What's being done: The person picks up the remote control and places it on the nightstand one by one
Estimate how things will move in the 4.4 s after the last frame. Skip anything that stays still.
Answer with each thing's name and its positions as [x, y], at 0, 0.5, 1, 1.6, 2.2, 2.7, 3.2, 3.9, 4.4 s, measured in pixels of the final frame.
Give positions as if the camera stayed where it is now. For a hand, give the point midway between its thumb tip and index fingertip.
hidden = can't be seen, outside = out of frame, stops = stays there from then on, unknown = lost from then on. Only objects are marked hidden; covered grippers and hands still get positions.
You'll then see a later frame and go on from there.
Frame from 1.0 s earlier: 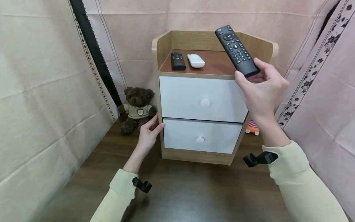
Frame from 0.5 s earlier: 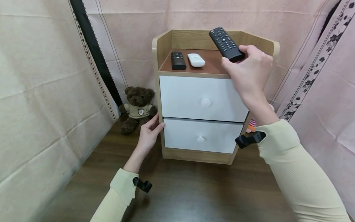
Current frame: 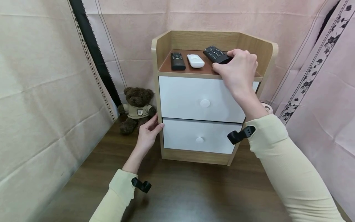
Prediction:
right hand: [220, 58] [217, 60] [213, 64] [220, 59] [282, 55] [324, 84] [321, 113] [306, 144] [305, 150]

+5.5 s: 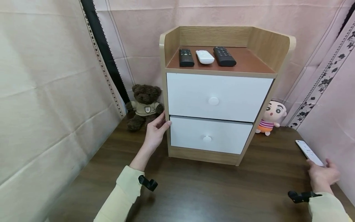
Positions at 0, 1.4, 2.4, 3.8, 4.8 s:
long slim white remote control: [310, 153] [308, 153] [306, 147] [302, 115] [311, 105]
right hand: [317, 158] [313, 163] [310, 155] [308, 126] [317, 120]

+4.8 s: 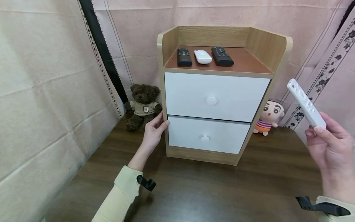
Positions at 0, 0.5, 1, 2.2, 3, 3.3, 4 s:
long slim white remote control: [307, 104] [313, 87] [291, 69] [259, 55] [251, 54] [250, 58] [247, 58]
right hand: [314, 120] [322, 105] [304, 88] [267, 63] [253, 59] [252, 60] [245, 59]

